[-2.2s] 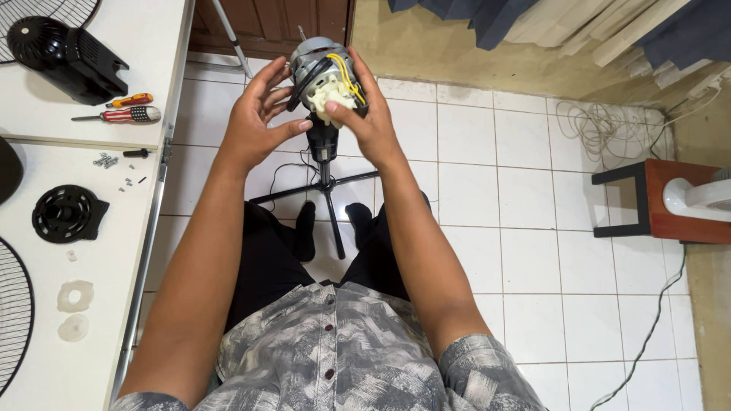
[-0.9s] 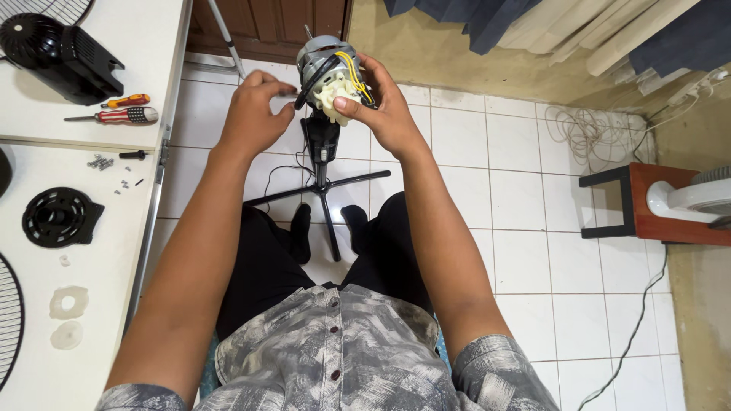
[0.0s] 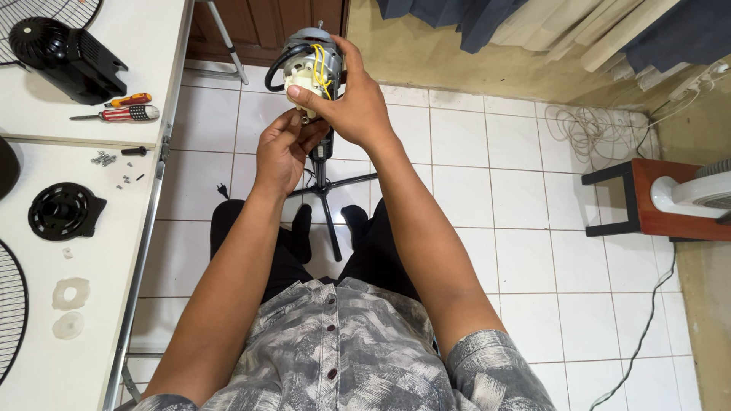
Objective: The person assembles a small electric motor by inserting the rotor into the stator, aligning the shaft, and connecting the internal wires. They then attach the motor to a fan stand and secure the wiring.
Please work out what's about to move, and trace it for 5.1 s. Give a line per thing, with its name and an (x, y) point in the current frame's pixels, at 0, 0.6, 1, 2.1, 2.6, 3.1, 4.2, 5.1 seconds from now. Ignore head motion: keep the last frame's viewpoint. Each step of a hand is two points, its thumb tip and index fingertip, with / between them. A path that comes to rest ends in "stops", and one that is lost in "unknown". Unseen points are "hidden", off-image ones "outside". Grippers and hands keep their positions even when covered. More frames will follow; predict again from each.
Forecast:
left hand: (294, 115)/(309, 108) (300, 118)/(309, 106) (303, 116)/(311, 106) (322, 120)/(316, 117) (316, 125)/(316, 113) (303, 121)/(302, 106) (290, 115)/(308, 111) (318, 126)/(319, 122)

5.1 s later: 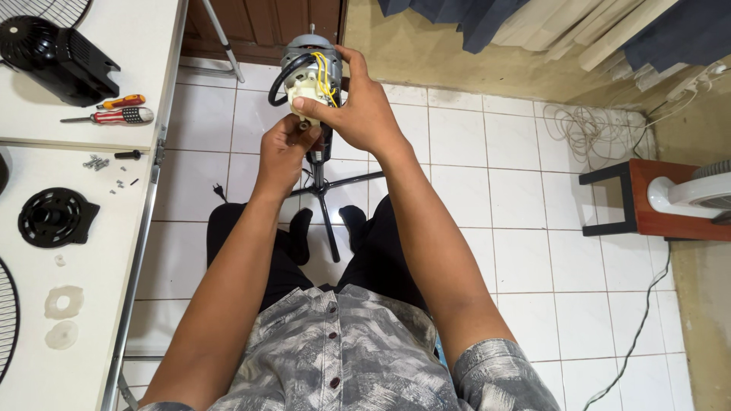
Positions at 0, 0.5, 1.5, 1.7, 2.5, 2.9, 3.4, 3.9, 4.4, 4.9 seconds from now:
left hand: (317, 127)/(318, 122) (319, 122)/(308, 118) (326, 129)/(321, 121) (325, 131)/(322, 120) (303, 117)/(309, 110) (303, 116)/(315, 112) (306, 116)/(319, 113) (305, 121)/(285, 108) (318, 72)/(313, 28) (318, 66)/(313, 34)
right hand: (293, 106)/(338, 47) (290, 108)/(335, 49) (296, 121)/(338, 42) (294, 121)/(338, 38) (297, 109)/(346, 39) (297, 106)/(347, 46) (296, 107)/(347, 45) (301, 110)/(344, 44) (309, 109)/(346, 46) (305, 115)/(351, 58)

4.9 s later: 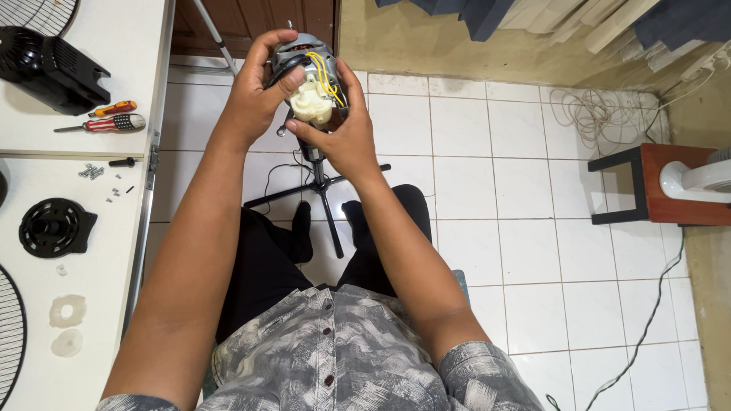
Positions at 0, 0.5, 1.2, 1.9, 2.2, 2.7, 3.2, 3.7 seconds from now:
right hand: (289, 125)/(336, 62) (286, 121)/(339, 53) (311, 121)/(312, 120) (312, 122)/(317, 119) (313, 122)/(323, 123) (311, 123)/(320, 115) (335, 121)/(354, 92) (299, 100)/(315, 103)

